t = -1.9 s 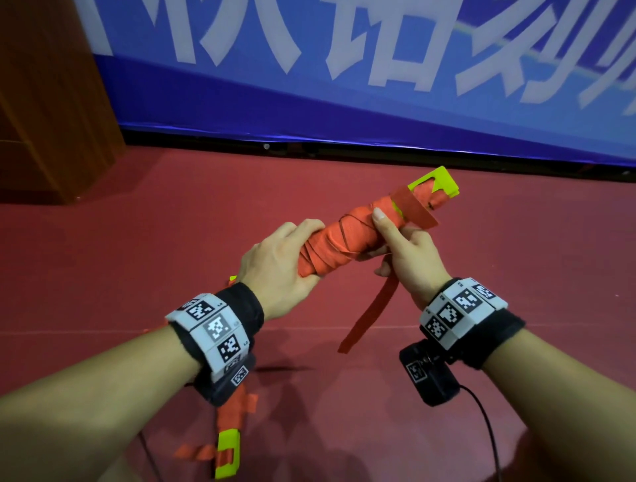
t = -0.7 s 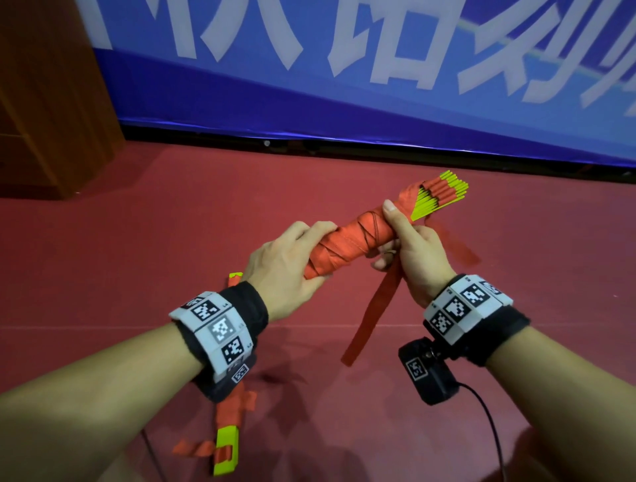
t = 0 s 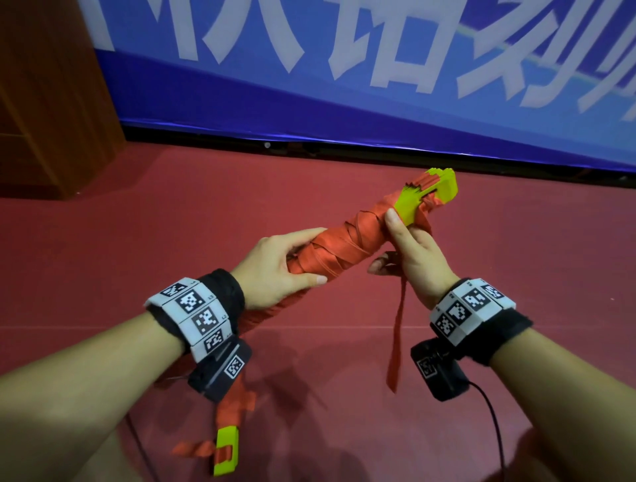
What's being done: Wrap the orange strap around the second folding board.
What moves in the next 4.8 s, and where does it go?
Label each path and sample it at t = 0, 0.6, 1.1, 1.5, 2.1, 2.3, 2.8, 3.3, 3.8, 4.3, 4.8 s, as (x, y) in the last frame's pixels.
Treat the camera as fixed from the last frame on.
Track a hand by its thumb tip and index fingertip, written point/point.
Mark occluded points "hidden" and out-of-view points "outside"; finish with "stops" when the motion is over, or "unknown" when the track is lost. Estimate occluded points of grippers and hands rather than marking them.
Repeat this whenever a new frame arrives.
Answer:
thick orange-wrapped yellow folding board: (320, 258) (329, 259) (326, 252) (313, 257) (315, 262) (325, 258) (317, 253) (315, 257) (323, 259) (326, 251) (314, 246)
left hand: (326, 281)/(333, 232) (348, 294)/(331, 225) (336, 277)/(328, 220) (330, 277)/(326, 224) (339, 281)/(333, 247) (331, 292)/(330, 224) (325, 276)/(323, 221) (324, 277)/(331, 227) (347, 280)/(339, 233) (339, 275)/(328, 236) (328, 266)/(329, 232)
right hand: (387, 211)/(367, 224) (378, 202)/(367, 225) (381, 209)/(372, 232) (377, 216)/(369, 223) (367, 213)/(357, 226) (369, 212)/(363, 228) (370, 224)/(373, 223) (370, 221)/(366, 227) (369, 213)/(352, 229) (373, 204)/(367, 228) (357, 237)/(362, 223)

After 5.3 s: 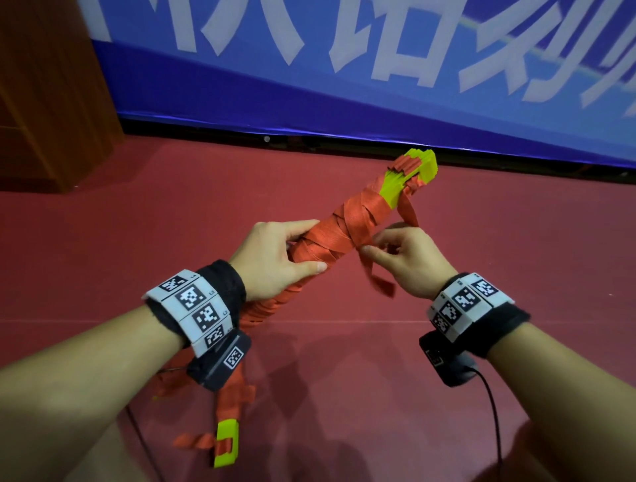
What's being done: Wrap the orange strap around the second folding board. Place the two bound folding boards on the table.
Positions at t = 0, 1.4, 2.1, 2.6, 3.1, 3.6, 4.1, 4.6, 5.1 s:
thick orange-wrapped yellow folding board: (314, 250) (316, 306) (275, 302) (267, 319) (260, 324) (263, 307) (278, 140) outside outside
slim orange-wrapped yellow folding board: (232, 386) (232, 386) (232, 333) (231, 344) (240, 340) (245, 319) (243, 95) hidden hidden
left hand: (325, 267)/(332, 233) (307, 311)/(334, 289) (247, 351)/(232, 338) (247, 388)/(205, 383) (250, 376)/(232, 382) (254, 344)/(245, 354) (258, 147)/(235, 149) outside outside
right hand: (359, 248)/(364, 252) (352, 332)/(339, 301) (288, 351)/(290, 310) (277, 390)/(287, 353) (262, 383)/(280, 358) (266, 352)/(280, 344) (276, 161)/(290, 178) outside outside

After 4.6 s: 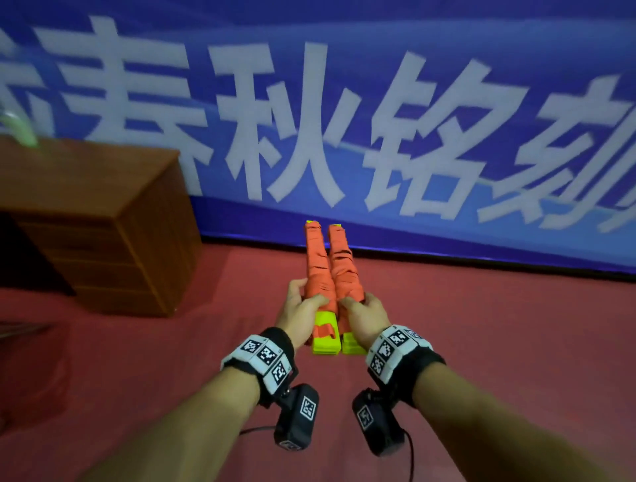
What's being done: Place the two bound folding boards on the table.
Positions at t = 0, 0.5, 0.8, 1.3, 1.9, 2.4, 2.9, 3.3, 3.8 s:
thick orange-wrapped yellow folding board: (345, 273) (402, 124) (422, 21) outside outside outside outside outside outside
slim orange-wrapped yellow folding board: (319, 273) (375, 110) (397, 4) outside outside outside outside stops
left hand: (330, 296)/(317, 281) (378, 138)/(374, 128) (391, 35)/(392, 33) outside outside outside outside outside outside
right hand: (341, 299)/(343, 297) (397, 139)/(396, 154) (418, 34)/(416, 54) outside outside outside outside outside outside

